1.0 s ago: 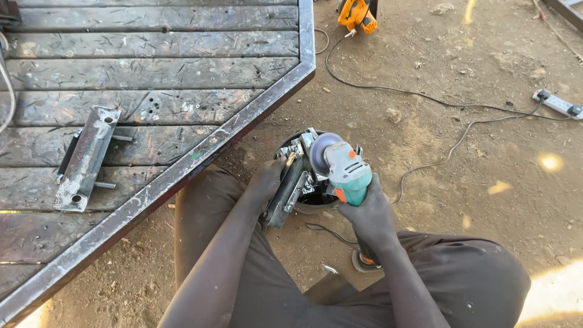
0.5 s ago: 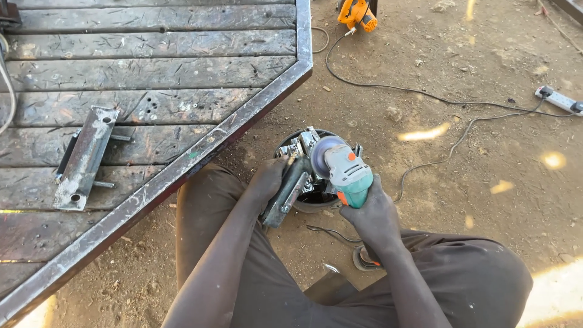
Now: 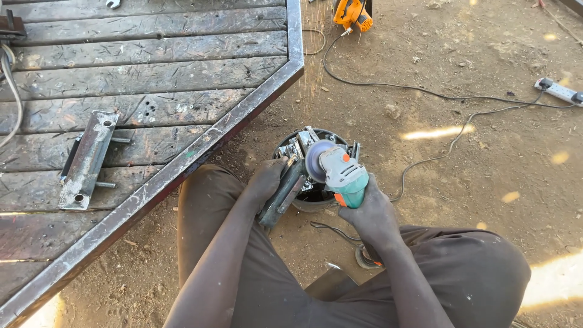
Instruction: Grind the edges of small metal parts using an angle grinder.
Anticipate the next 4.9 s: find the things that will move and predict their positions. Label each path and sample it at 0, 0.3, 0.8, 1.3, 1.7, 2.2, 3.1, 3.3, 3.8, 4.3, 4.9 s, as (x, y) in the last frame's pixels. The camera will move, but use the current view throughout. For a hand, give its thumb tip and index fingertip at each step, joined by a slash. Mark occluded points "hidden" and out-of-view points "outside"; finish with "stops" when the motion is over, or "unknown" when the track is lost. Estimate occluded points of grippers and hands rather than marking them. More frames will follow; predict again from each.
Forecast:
teal and grey angle grinder: (351, 190) (356, 194) (354, 191) (345, 185) (343, 189) (344, 188) (342, 190) (339, 198) (329, 221) (337, 210) (341, 201)
metal hinge bracket: (283, 192) (284, 185) (280, 191) (283, 202) (284, 204) (283, 196) (283, 187) (283, 180) (269, 160) (270, 158) (270, 152)
left hand: (287, 159)/(288, 175) (284, 157)/(291, 171) (276, 155)/(282, 170) (284, 164)/(288, 175) (287, 166)/(290, 178) (290, 161)/(294, 174) (285, 154)/(290, 168) (277, 147)/(284, 161) (255, 139)/(265, 146) (246, 136)/(258, 137) (255, 133)/(254, 147)
right hand: (343, 211)/(358, 186) (344, 213)/(356, 188) (344, 210)/(359, 187) (340, 207)/(354, 181) (339, 209)/(352, 185) (338, 209)/(353, 186) (336, 210)/(353, 189) (333, 219)/(346, 192) (325, 246)/(329, 207) (337, 234)/(343, 200) (338, 224)/(353, 201)

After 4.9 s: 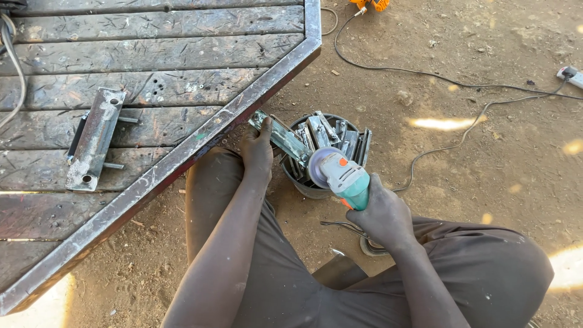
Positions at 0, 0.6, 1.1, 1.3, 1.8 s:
teal and grey angle grinder: (354, 190) (349, 191) (376, 180) (416, 175) (444, 175)
metal hinge bracket: (281, 138) (285, 140) (276, 146) (276, 148) (323, 172)
left hand: (266, 116)/(265, 132) (276, 120)/(280, 128) (254, 123)/(263, 127) (252, 122)/(270, 128) (345, 171)/(322, 154)
right hand: (350, 214)/(366, 190) (346, 215)/(360, 187) (368, 201)/(385, 178) (400, 183)/(424, 161) (430, 168)/(451, 164)

